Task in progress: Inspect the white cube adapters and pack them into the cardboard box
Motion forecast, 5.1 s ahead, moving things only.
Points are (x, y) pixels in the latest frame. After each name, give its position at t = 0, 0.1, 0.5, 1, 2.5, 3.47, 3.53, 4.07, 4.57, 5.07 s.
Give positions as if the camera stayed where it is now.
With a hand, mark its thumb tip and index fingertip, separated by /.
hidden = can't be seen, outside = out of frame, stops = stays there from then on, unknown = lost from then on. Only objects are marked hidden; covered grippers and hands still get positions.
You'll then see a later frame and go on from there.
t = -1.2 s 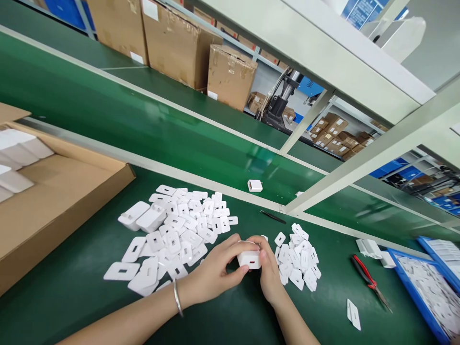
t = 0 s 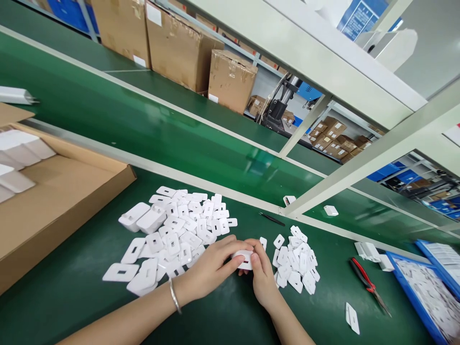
white cube adapter: (244, 259) (245, 258) (246, 256) (244, 258) (246, 255) (116, 151) (61, 137) (10, 140) (25, 146) (42, 152)
white cube adapter: hidden hidden hidden hidden (42, 115) (42, 115) (42, 115) (42, 115) (42, 115) (160, 182)
left hand: (245, 254)/(255, 251) (246, 259)/(256, 250) (243, 261)/(255, 248) (244, 260)/(256, 249) (238, 237)/(244, 235) (125, 149)/(106, 136) (99, 143)/(73, 129) (39, 160)/(1, 143) (95, 131)/(68, 119) (201, 165)/(193, 157)
right hand: (253, 251)/(241, 248) (255, 249)/(243, 249) (247, 256)/(241, 246) (253, 253)/(243, 244) (244, 265)/(247, 245) (261, 239)/(265, 229) (262, 239)/(265, 230) (255, 242)/(256, 235) (259, 244)/(261, 237) (258, 243)/(258, 240)

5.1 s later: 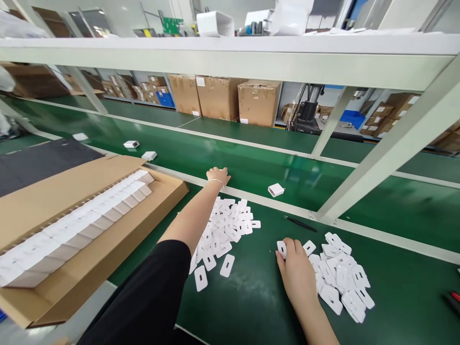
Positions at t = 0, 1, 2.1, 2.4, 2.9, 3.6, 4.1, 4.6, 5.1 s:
white cube adapter: (174, 181) (248, 224) (252, 243) (252, 243) (252, 243) (252, 248) stops
white slotted cover plate: (282, 249) (283, 240) (281, 239) (285, 241) (270, 248) (263, 253) stops
left hand: (230, 176)/(224, 171) (244, 213)/(261, 215) (264, 253)/(272, 241) (265, 254)/(272, 240) (268, 254)/(275, 240) (262, 250)/(275, 241) (262, 245)/(276, 241) (263, 246)/(274, 247) (264, 252)/(277, 244)
right hand: (281, 247)/(282, 244) (286, 240)/(282, 241) (287, 243)/(287, 240) (291, 240)/(295, 235) (273, 243)/(277, 241) (271, 245)/(263, 242) (272, 247)/(266, 244) (269, 247)/(266, 244) (268, 249)/(266, 244)

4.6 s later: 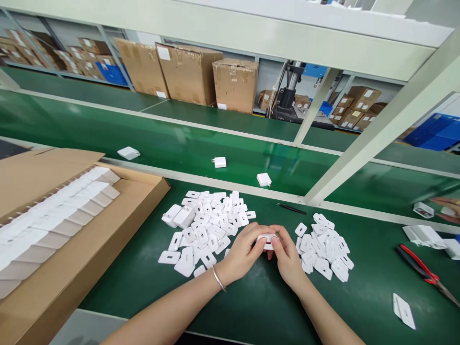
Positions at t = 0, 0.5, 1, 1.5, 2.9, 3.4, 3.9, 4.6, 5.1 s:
white cube adapter: (267, 241) (268, 240) (270, 244) (269, 246) (243, 219) (111, 168) (105, 170) (120, 185) (120, 185)
white slotted cover plate: (300, 230) (300, 230) (300, 230) (300, 230) (300, 230) (300, 230) (287, 229) (267, 229) (269, 230)
left hand: (266, 235)/(275, 233) (268, 240)/(277, 231) (267, 237)/(279, 236) (267, 237)/(277, 238) (256, 225)/(250, 202) (124, 172)/(117, 165) (124, 176)/(111, 172) (179, 186)/(181, 177) (233, 263)/(248, 249)
right hand: (271, 235)/(266, 231) (270, 236)/(266, 232) (274, 235)/(266, 233) (271, 238)/(266, 235) (260, 242)/(266, 216) (268, 231)/(271, 222) (273, 226)/(277, 219) (270, 231)/(270, 222) (270, 233)/(269, 226)

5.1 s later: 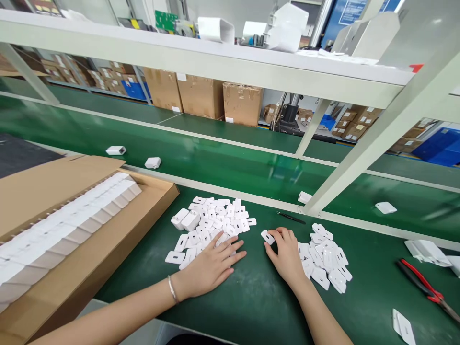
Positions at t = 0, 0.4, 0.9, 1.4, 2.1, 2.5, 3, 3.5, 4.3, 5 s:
white cube adapter: (153, 163) (153, 163) (153, 163) (153, 163) (228, 179) (253, 181) (309, 237) (290, 230) (274, 240) (277, 241)
white slotted cover plate: (267, 237) (268, 237) (268, 239) (268, 238) (268, 239) (269, 242) (275, 237) (282, 233) (277, 228) (277, 228)
black tweezers: (292, 218) (292, 218) (292, 218) (292, 218) (292, 218) (292, 218) (292, 218) (292, 218) (284, 226) (301, 221)
left hand: (232, 267)/(247, 255) (218, 247)/(230, 240) (231, 242)/(243, 227) (246, 218)/(250, 206) (224, 186)/(219, 175) (238, 184)/(234, 174) (261, 248)/(268, 233) (258, 251)/(263, 234) (263, 264)/(265, 249) (263, 264)/(265, 250)
right hand: (269, 241)/(268, 234) (272, 240)/(270, 235) (272, 242)/(269, 236) (271, 241)/(269, 236) (272, 240)/(267, 239) (266, 246)/(266, 243) (272, 241)/(269, 235) (279, 235)/(279, 226) (295, 231)/(291, 232) (300, 227)/(302, 216)

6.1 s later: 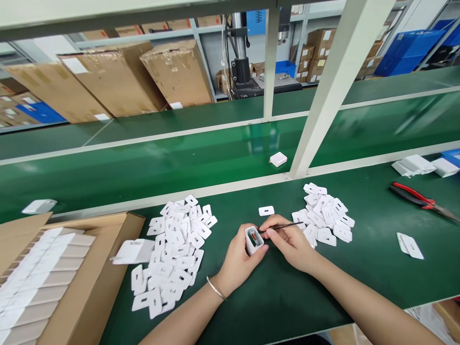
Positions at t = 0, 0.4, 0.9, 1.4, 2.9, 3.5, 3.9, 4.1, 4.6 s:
black tweezers: (282, 226) (281, 234) (282, 235) (280, 234) (281, 234) (275, 230) (282, 232) (280, 240) (280, 240)

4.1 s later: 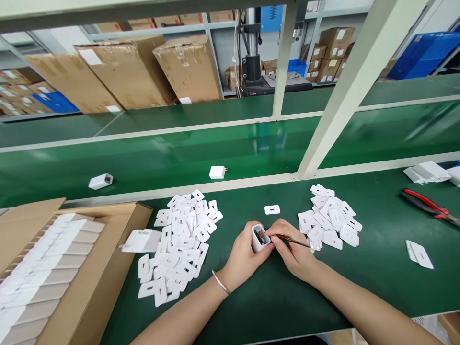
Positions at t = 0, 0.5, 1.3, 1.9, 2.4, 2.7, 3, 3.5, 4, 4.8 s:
white cube adapter: (260, 238) (260, 238) (260, 238) (260, 238) (260, 238) (260, 238) (261, 238) (255, 234) (243, 226) (260, 232)
white slotted cover plate: (272, 209) (272, 209) (272, 209) (272, 209) (272, 209) (272, 209) (272, 209) (272, 209) (271, 210) (261, 231)
black tweezers: (288, 240) (288, 240) (288, 241) (286, 243) (286, 245) (285, 244) (285, 236) (298, 217) hidden hidden
left hand: (270, 243)/(264, 232) (270, 243)/(264, 232) (271, 242)/(264, 232) (271, 242)/(264, 232) (270, 244)/(264, 233) (271, 244)/(264, 233) (272, 244)/(264, 233) (266, 237)/(259, 227) (246, 224)/(245, 217) (258, 235)/(263, 224)
right hand: (274, 235)/(266, 237) (273, 236)/(265, 238) (273, 237)/(266, 239) (273, 238)/(265, 240) (271, 239)/(264, 242) (272, 239)/(266, 243) (272, 234)/(268, 242) (288, 212)/(280, 212) (275, 215)/(268, 205) (264, 234)/(257, 224)

